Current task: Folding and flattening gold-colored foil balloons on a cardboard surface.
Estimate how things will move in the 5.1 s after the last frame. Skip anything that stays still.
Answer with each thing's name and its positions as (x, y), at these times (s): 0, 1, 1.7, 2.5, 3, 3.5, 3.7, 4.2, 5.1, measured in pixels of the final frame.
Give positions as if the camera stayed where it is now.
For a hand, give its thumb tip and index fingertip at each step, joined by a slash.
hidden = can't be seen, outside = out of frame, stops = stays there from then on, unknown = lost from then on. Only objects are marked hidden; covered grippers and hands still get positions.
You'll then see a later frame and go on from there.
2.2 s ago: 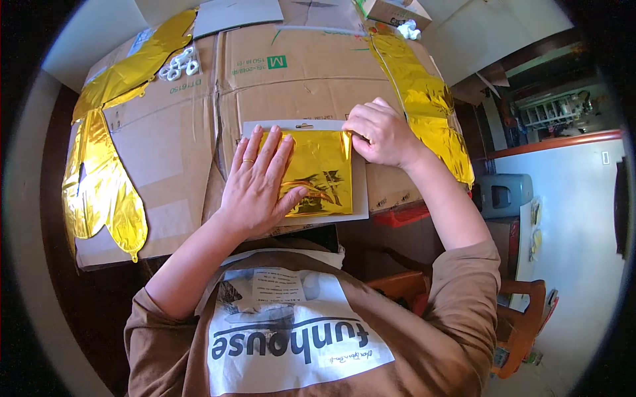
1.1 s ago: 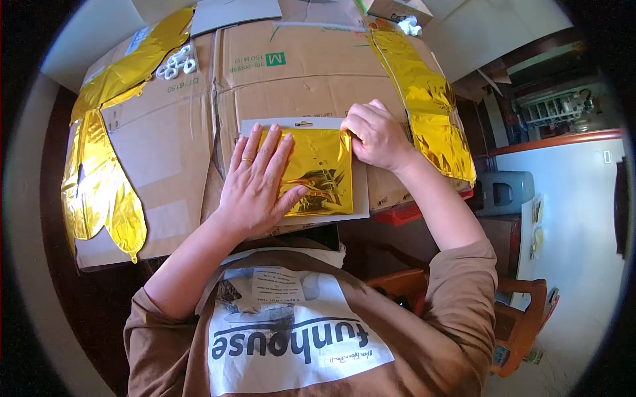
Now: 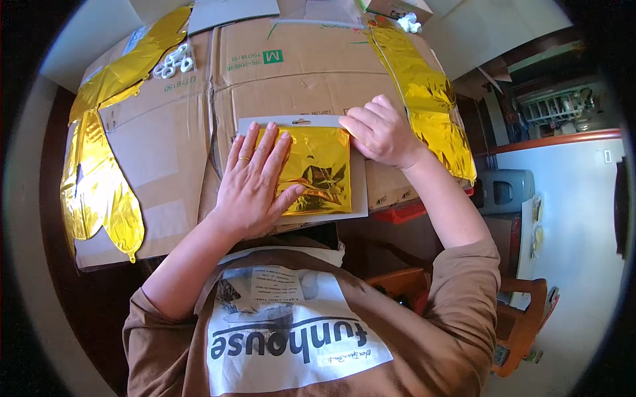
folded square gold foil balloon: (303, 171) (304, 170) (303, 170) (302, 172) (306, 184) (310, 184) (309, 183) (303, 186) (303, 175)
right hand: (354, 131)/(348, 123) (352, 138)/(346, 112) (318, 176)/(341, 120) (355, 207)/(356, 221) (343, 219)/(341, 221) (346, 222)/(343, 219) (348, 221)/(344, 217) (347, 218)/(344, 213) (352, 202)/(361, 185)

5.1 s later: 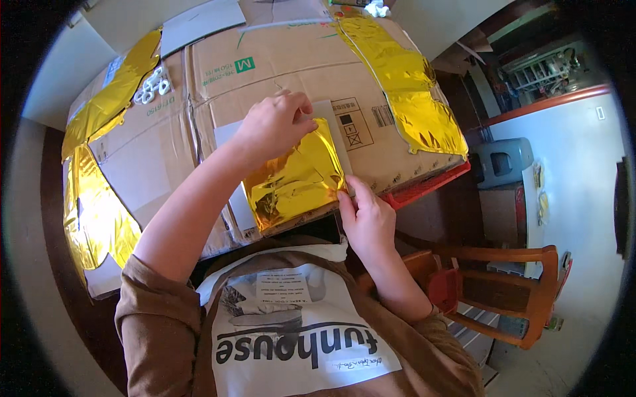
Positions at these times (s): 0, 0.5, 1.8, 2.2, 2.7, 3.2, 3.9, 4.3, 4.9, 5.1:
folded square gold foil balloon: (290, 176) (288, 172) (290, 172) (290, 172) (289, 172) (289, 172) (291, 172) (294, 177) (297, 183) (299, 188)
left hand: (312, 125)/(302, 112) (309, 155)/(296, 117) (307, 162)/(294, 119) (306, 163)/(293, 120) unknown
right hand: (343, 194)/(349, 177) (340, 193)/(345, 174) (329, 122)/(320, 115) (331, 123)/(321, 113) (329, 125)/(326, 119) (338, 129)/(325, 103) (316, 172)/(324, 119) (341, 196)/(355, 186) (337, 205)/(351, 201) (340, 207)/(350, 202)

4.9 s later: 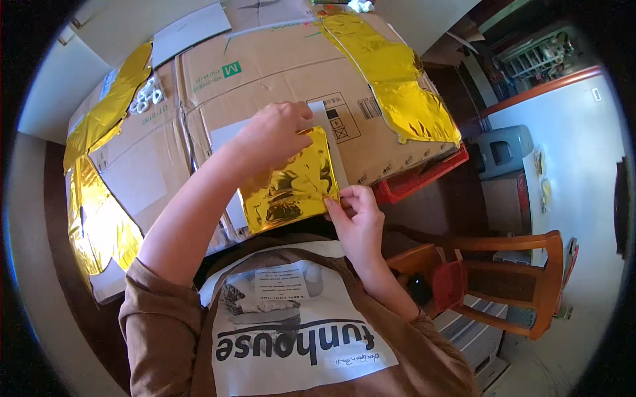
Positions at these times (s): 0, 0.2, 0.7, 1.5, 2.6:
folded square gold foil balloon: (287, 180) (290, 185) (286, 185) (283, 174) (277, 164)
left hand: (306, 140)/(303, 117) (310, 139)/(304, 119) (315, 142)/(308, 135) (310, 125)/(310, 118) (253, 128)/(249, 116)
right hand: (329, 199)/(343, 195) (332, 201)/(342, 196) (329, 206)/(337, 196) (326, 192)/(338, 173) (317, 169)/(321, 139)

